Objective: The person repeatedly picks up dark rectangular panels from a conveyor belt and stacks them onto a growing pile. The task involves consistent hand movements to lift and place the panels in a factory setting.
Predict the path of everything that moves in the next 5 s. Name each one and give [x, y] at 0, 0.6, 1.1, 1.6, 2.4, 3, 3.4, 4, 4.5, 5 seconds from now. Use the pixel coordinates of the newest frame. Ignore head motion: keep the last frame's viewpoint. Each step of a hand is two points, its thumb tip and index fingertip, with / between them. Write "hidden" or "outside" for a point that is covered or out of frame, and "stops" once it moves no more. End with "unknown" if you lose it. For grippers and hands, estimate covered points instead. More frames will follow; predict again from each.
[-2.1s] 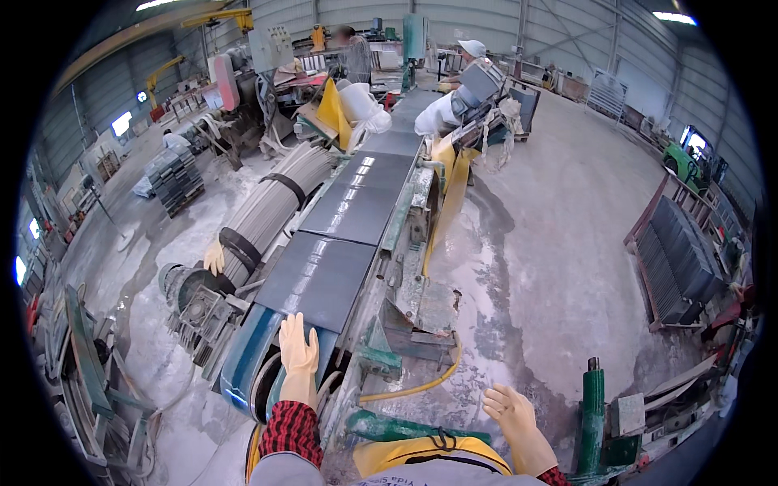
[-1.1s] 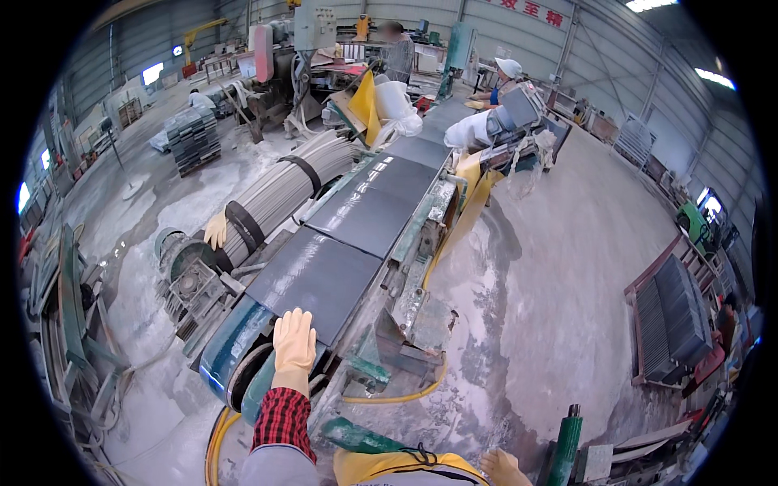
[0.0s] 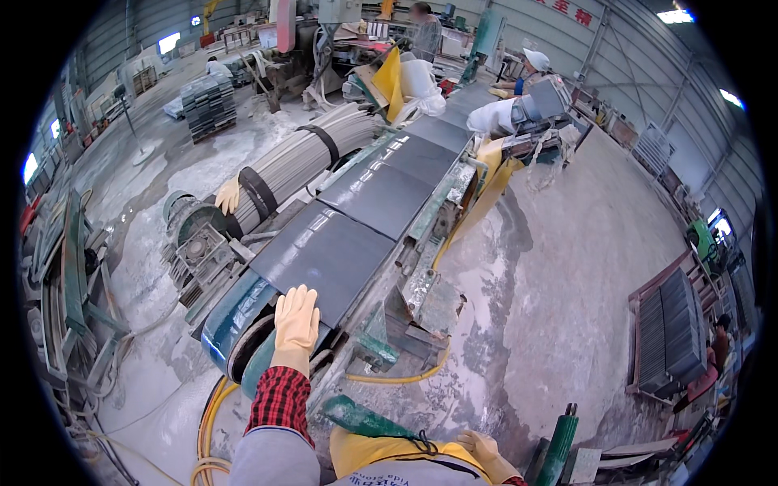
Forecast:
left hand: [316, 310]/[314, 293] [314, 314]/[311, 296] [311, 318]/[308, 299] [307, 322]/[305, 302] [303, 328]/[299, 309] [298, 331]/[296, 312] [296, 335]/[294, 316] [292, 339]/[290, 320] unknown

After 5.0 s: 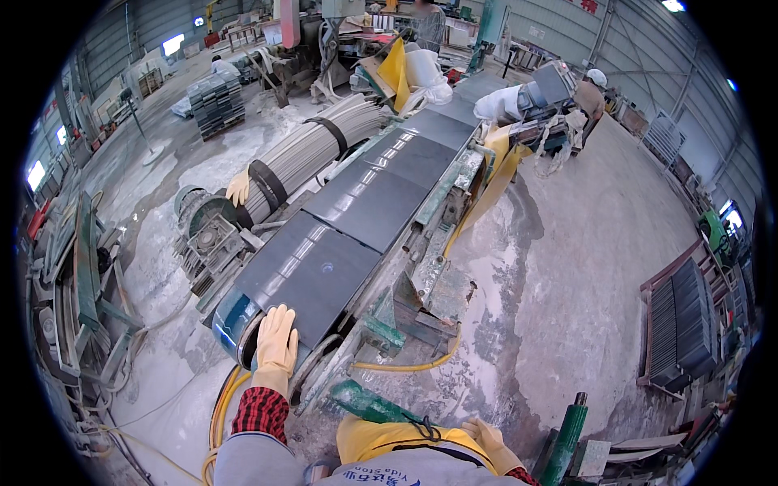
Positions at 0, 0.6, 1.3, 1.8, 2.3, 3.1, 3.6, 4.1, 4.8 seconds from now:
dark rectangular stone panel: [308, 272] [308, 272] [308, 272] [303, 282] [308, 274] [595, 462] hidden outside outside
left hand: [295, 332]/[291, 313] [290, 336]/[288, 318] [286, 339]/[281, 320] [265, 315]/[246, 310] [268, 299]/[278, 287] [500, 441]/[512, 414] outside outside outside
right hand: [475, 421]/[469, 421] [476, 421]/[470, 421] [476, 422]/[469, 422] [482, 425]/[475, 422] [489, 422]/[480, 420] [553, 469]/[533, 446] outside outside outside

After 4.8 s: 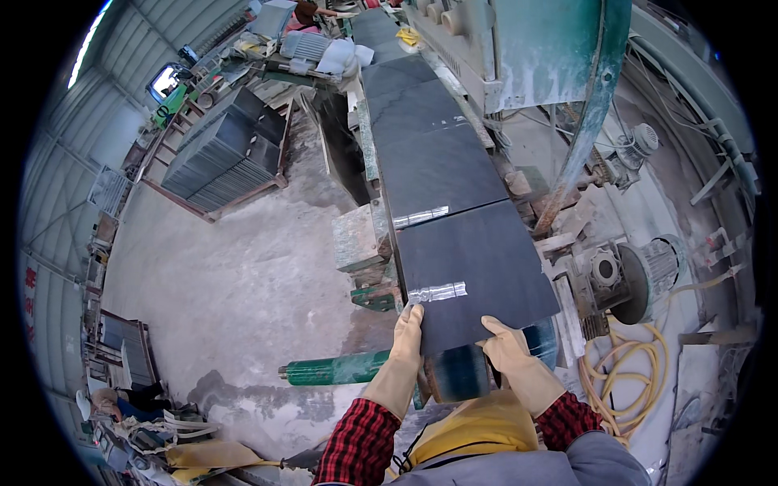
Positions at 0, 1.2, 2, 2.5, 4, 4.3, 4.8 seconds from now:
dark rectangular stone panel: [474, 275] [459, 277] [452, 278] [435, 323] hidden hidden outside
left hand: [421, 306]/[428, 300] [333, 481]/[336, 474] outside/[335, 481] outside outside outside unknown
right hand: [487, 320]/[483, 317] [378, 386]/[376, 383] [482, 282]/[480, 276] [441, 324]/[436, 314] [357, 436]/[359, 429] [371, 428]/[377, 420] [370, 440]/[375, 432]

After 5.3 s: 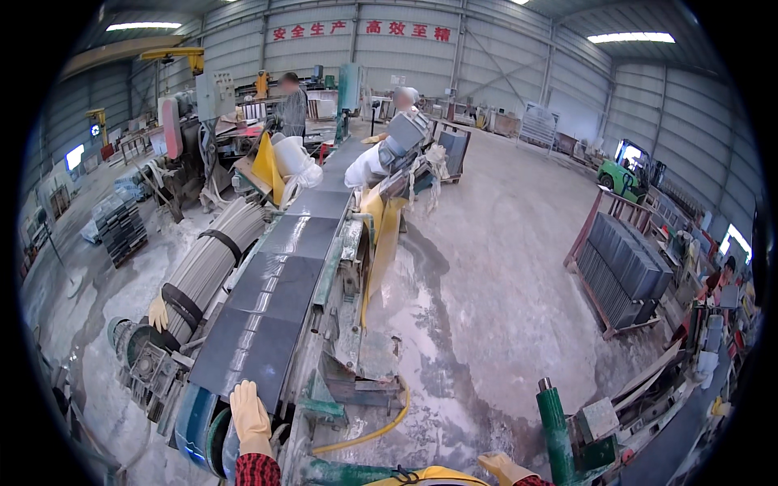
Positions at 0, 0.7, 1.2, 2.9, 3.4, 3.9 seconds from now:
left hand: [257, 399]/[252, 385] [254, 405]/[251, 390] [254, 408]/[249, 392] [254, 422]/[249, 408] [254, 427]/[250, 413] unknown

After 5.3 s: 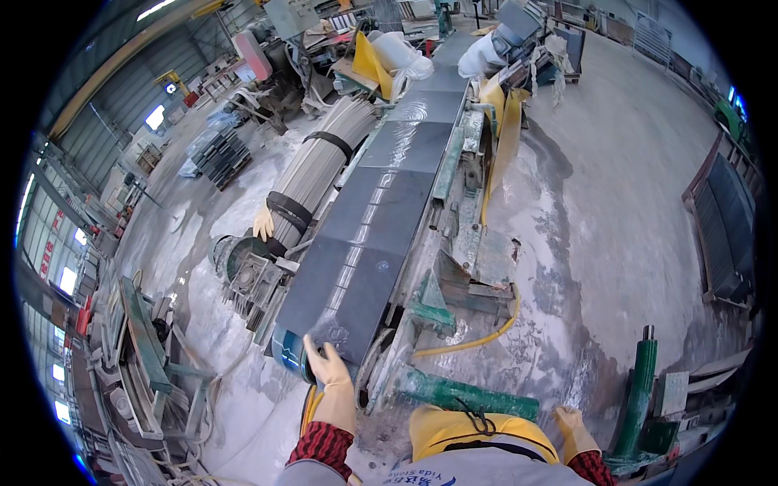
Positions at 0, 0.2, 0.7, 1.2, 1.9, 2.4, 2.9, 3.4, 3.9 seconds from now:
dark rectangular stone panel: [342, 294] [341, 294] [335, 294] [317, 295] [643, 405] outside outside outside outside
left hand: [327, 344]/[315, 334] [311, 338]/[314, 335] [284, 332]/[295, 328] [288, 325]/[303, 299] [597, 399]/[604, 387] [653, 471]/[652, 470] [660, 478]/[657, 479] [661, 471]/[659, 474] [669, 446]/[663, 441]
right hand: [556, 408]/[552, 412] [553, 408]/[550, 410] [556, 416]/[552, 421] [562, 403]/[560, 400] [624, 450]/[621, 433] outside outside outside outside

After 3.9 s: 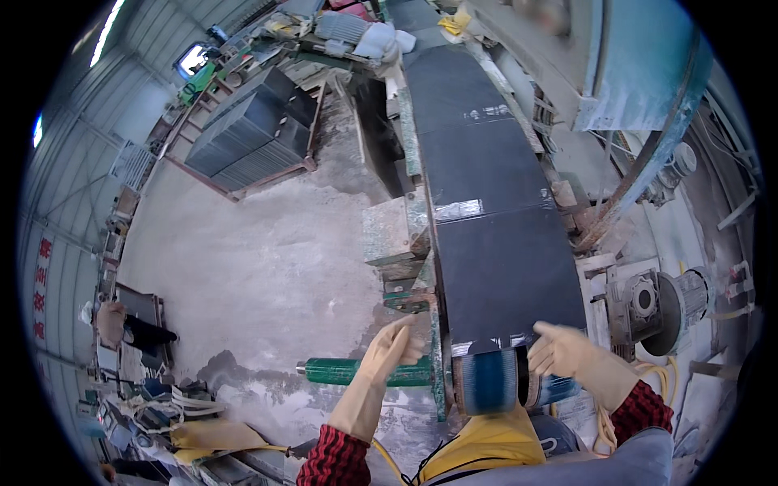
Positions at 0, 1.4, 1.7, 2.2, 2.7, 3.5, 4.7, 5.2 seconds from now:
left hand: [407, 328]/[410, 320] outside outside outside outside outside outside outside
right hand: [542, 319]/[535, 347] [354, 453]/[359, 450] [350, 463]/[358, 461] [363, 449]/[369, 450] [381, 441]/[386, 439] [378, 443]/[385, 435] [399, 446]/[404, 438] [398, 447]/[404, 439]

